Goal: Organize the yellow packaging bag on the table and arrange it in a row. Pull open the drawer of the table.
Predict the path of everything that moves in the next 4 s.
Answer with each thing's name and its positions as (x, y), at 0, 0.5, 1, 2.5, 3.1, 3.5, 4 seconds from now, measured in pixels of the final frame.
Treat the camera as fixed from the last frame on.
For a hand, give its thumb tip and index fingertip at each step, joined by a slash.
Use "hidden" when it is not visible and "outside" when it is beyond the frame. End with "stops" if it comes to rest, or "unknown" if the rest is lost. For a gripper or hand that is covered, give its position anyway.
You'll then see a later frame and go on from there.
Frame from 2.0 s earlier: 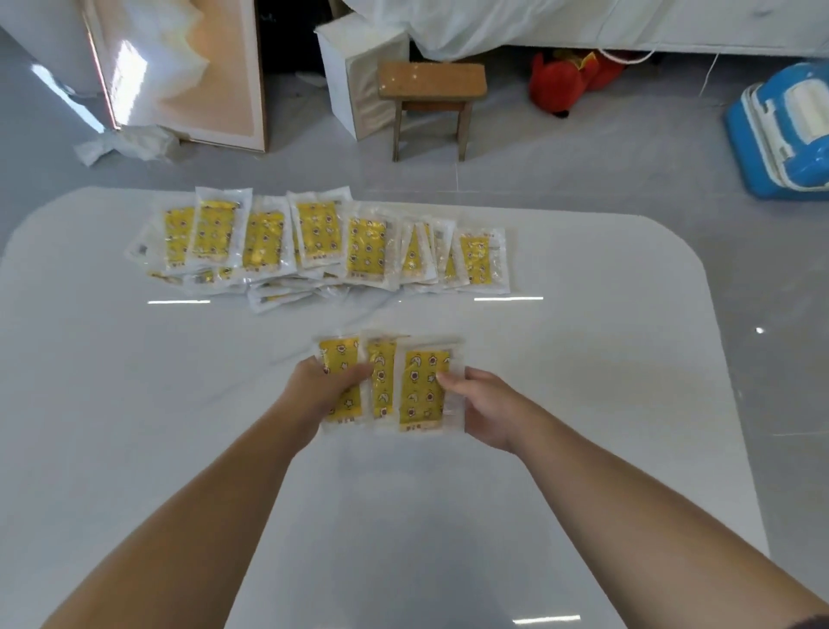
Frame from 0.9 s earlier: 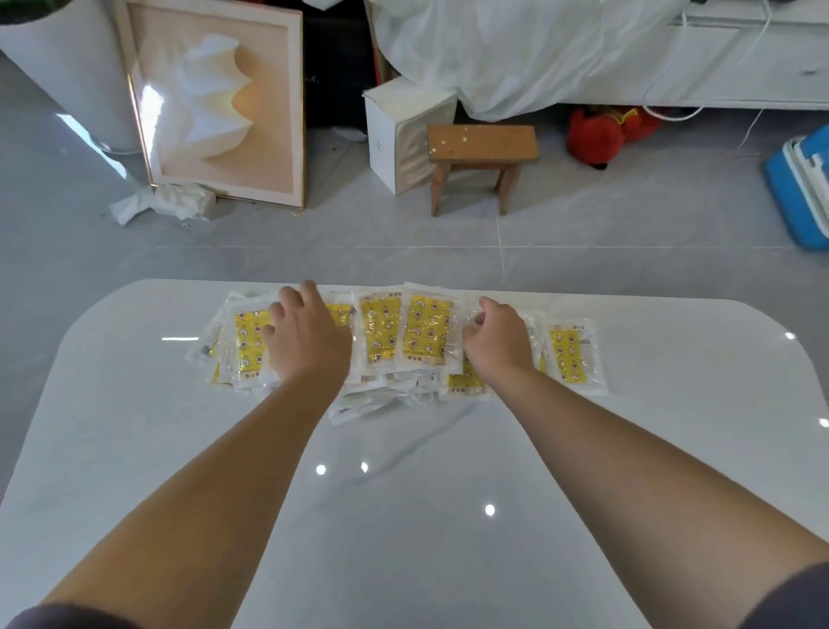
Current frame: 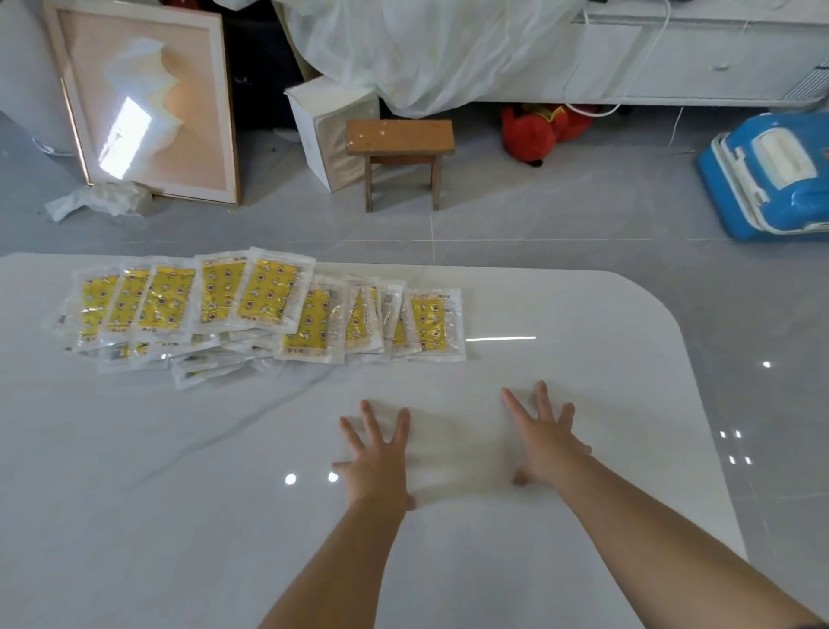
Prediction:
left hand: (416, 499)/(404, 404) (496, 489)/(484, 402) (499, 487)/(481, 391) (501, 290)/(465, 280) (430, 272)/(349, 253) (402, 271)/(314, 261) (405, 272)/(312, 266)
right hand: (516, 478)/(504, 386) (531, 466)/(508, 390) (612, 405)/(554, 336) (542, 215)/(497, 202) (401, 235)/(377, 225) (356, 259)/(340, 261) (345, 299)/(343, 310)

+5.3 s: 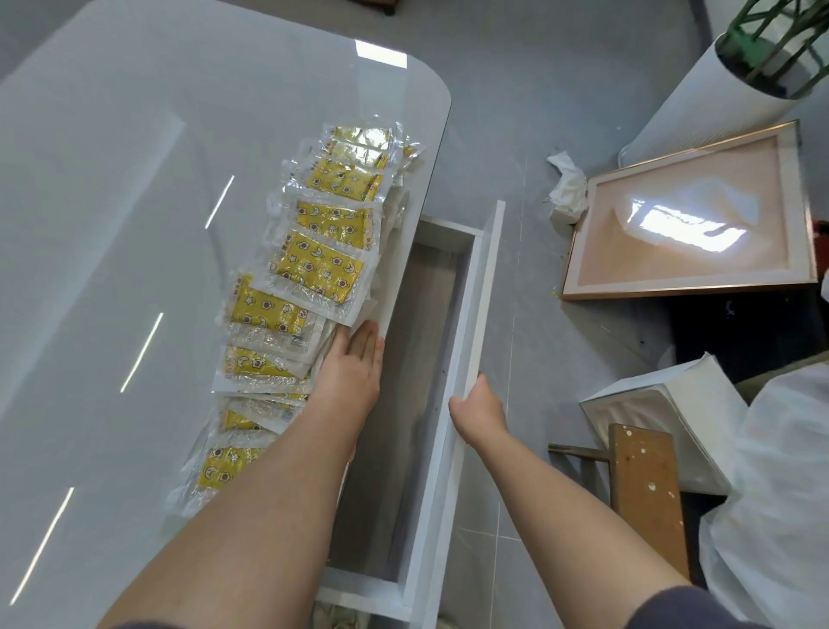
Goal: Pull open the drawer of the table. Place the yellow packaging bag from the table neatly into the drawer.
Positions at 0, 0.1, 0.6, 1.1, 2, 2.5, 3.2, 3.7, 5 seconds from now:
white drawer with wood-grain bottom: (414, 409) (418, 408) (427, 414) (430, 385) stops
yellow patterned packet: (231, 467) (231, 467) (231, 467) (247, 473) (352, 472) (375, 450) (410, 435) (409, 435) (407, 456)
small bunch of yellow packets: hidden hidden hidden (243, 422) (253, 413) (277, 454) (282, 393) (277, 349) (407, 539)
left hand: (342, 433)/(375, 328) (352, 417)/(378, 327) (348, 433)/(374, 348) (247, 484)/(179, 451) (277, 403)/(267, 422) (268, 481)/(249, 468) (279, 404)/(264, 390) (271, 366)/(262, 345) (390, 538)/(409, 519)
right hand: (457, 398)/(472, 375) (467, 400)/(484, 382) (492, 420)/(515, 384) (335, 475)/(335, 455) (364, 477)/(372, 455) (379, 476)/(384, 447) (402, 450)/(403, 434) (404, 448)/(401, 435) (428, 460)/(414, 444)

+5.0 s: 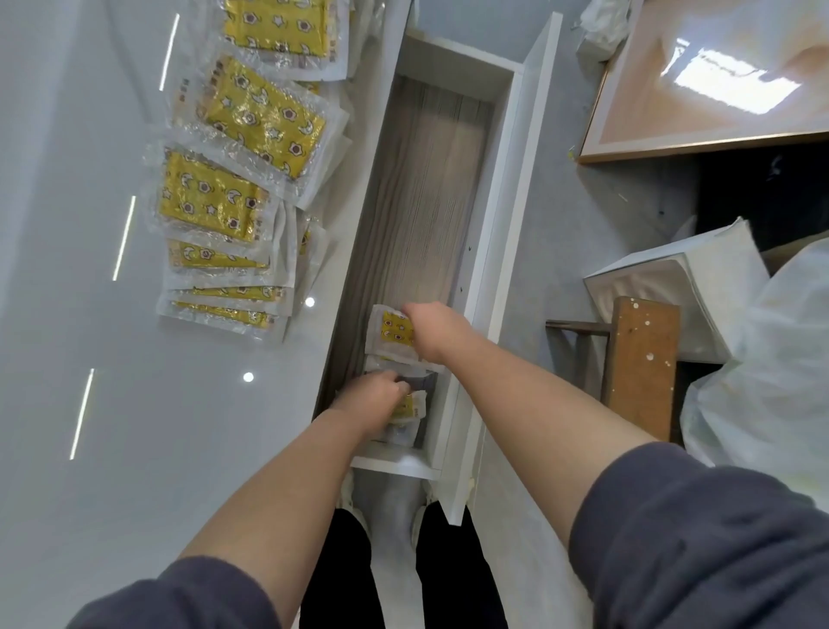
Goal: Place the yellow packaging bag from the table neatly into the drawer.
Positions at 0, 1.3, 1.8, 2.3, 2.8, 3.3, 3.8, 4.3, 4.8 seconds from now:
yellow patterned packet: (399, 331) (416, 301) (415, 299) (415, 299) (415, 299) (415, 299) (418, 260) hidden hidden
small bunch of yellow packets: (402, 407) (397, 395) (386, 391) (385, 393) (388, 390) (390, 383) (405, 380) (398, 385) (398, 385)
left hand: (384, 407)/(403, 390) (381, 421)/(401, 385) (371, 411)/(376, 392) (359, 432)/(375, 384) (357, 427)/(367, 370) (377, 413)/(388, 365) (381, 386)/(399, 341) (244, 178)/(205, 158) (221, 117)/(188, 118)
right hand: (422, 334)/(407, 320) (426, 365)/(410, 319) (420, 381)/(401, 356) (416, 390)/(395, 371) (416, 384)/(398, 367) (405, 370)/(401, 329) (422, 326)/(411, 285) (330, 190)/(341, 179) (317, 158)/(321, 167)

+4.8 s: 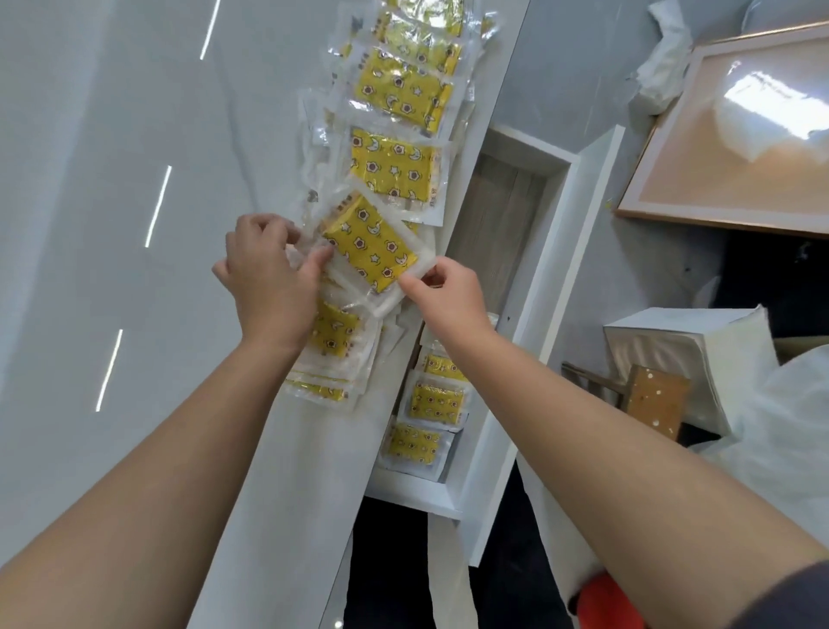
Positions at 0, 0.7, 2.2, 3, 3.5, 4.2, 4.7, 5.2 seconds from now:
yellow patterned packet: (369, 241) (313, 265) (490, 276) (464, 313) (482, 321) (476, 305) (470, 303) hidden
yellow patterned packet: (391, 166) (423, 222) (531, 242) (484, 269) stops
left hand: (332, 245)/(305, 244) (261, 265)/(258, 251) (455, 263)/(448, 280) (445, 309)/(418, 319) (455, 272)/(457, 283) (462, 322)/(460, 283) (442, 346)/(448, 347) (304, 382)/(261, 441)
right hand: (403, 276)/(404, 281) (424, 233)/(446, 220) (538, 246)/(531, 241) (524, 246)/(507, 235) (483, 253)/(483, 250) (513, 255)/(484, 221) (488, 311)/(465, 292) (401, 345)/(393, 348)

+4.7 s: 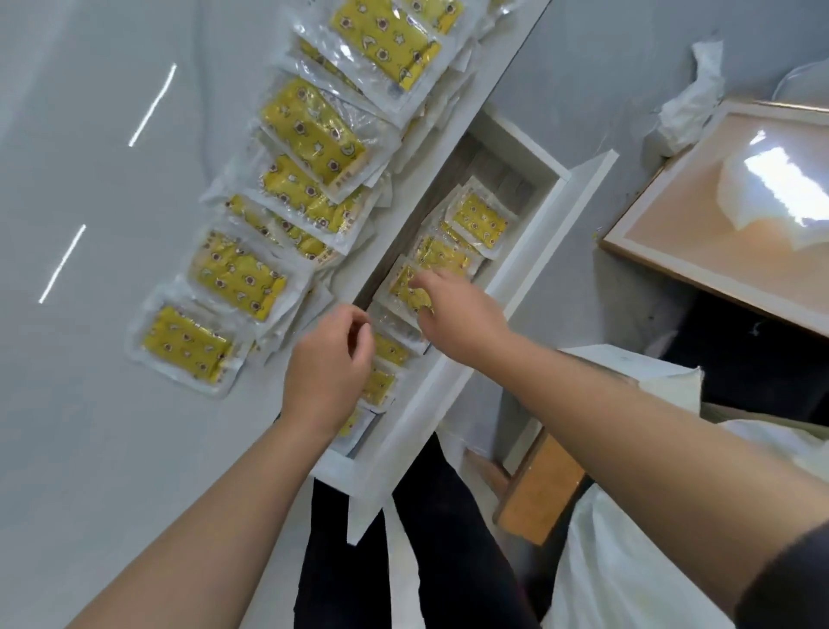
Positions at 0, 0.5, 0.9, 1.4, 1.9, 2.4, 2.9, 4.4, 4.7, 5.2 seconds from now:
yellow patterned packet: (188, 344) (172, 335) (187, 357) (306, 345) (352, 272) (337, 291) (345, 295) (471, 227) (491, 202) (500, 175)
yellow patterned packet: (240, 275) (240, 275) (240, 275) (240, 275) (215, 285) (259, 363) (205, 339) (330, 377) (402, 320) (407, 294)
left hand: (363, 322)/(370, 325) (214, 322)/(155, 372) (221, 368)/(159, 387) (270, 354)/(288, 356) (252, 279)/(224, 321) (293, 365)/(279, 365) (234, 335)/(236, 350) (349, 383)/(337, 392) (415, 320)/(387, 338) (414, 296)/(399, 313)
right hand: (427, 301)/(411, 276) (321, 309)/(314, 311) (310, 341)/(299, 342) (293, 328)/(305, 329) (339, 264)/(343, 259) (336, 284)/(332, 289) (319, 297)/(332, 274) (463, 221)/(467, 186) (492, 189)/(490, 163) (514, 156)/(503, 149)

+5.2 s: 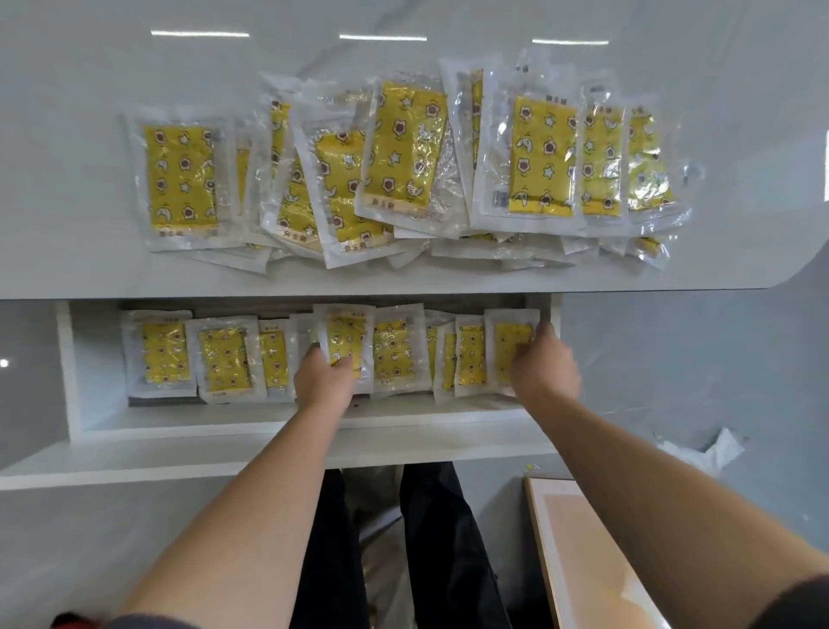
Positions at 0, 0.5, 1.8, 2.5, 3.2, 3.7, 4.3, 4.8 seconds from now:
yellow patterned packet: (513, 350) (493, 345) (483, 349) stops
yellow patterned packet: (345, 342) (304, 355) (262, 346) (262, 346) hidden hidden hidden hidden
yellow patterned packet: (181, 178) (181, 178) (181, 175) (187, 169) (126, 346) (143, 353) (196, 360) (179, 362)
yellow patterned packet: (347, 188) (347, 188) (344, 199) (298, 194) (268, 363) (269, 359) (275, 363) (245, 342)
left hand: (346, 351)/(320, 347) (289, 368)/(243, 371) (219, 201)/(120, 183) (222, 203)/(191, 211) (144, 352)/(140, 372) (142, 363)/(133, 376) (193, 362)/(184, 372) (171, 368)/(167, 374)
right hand: (536, 351)/(536, 337) (448, 348)/(453, 331) (360, 182)/(330, 92) (298, 170)/(300, 144) (266, 347)/(259, 338) (265, 336)/(251, 314) (265, 329)/(260, 336) (209, 315)/(207, 326)

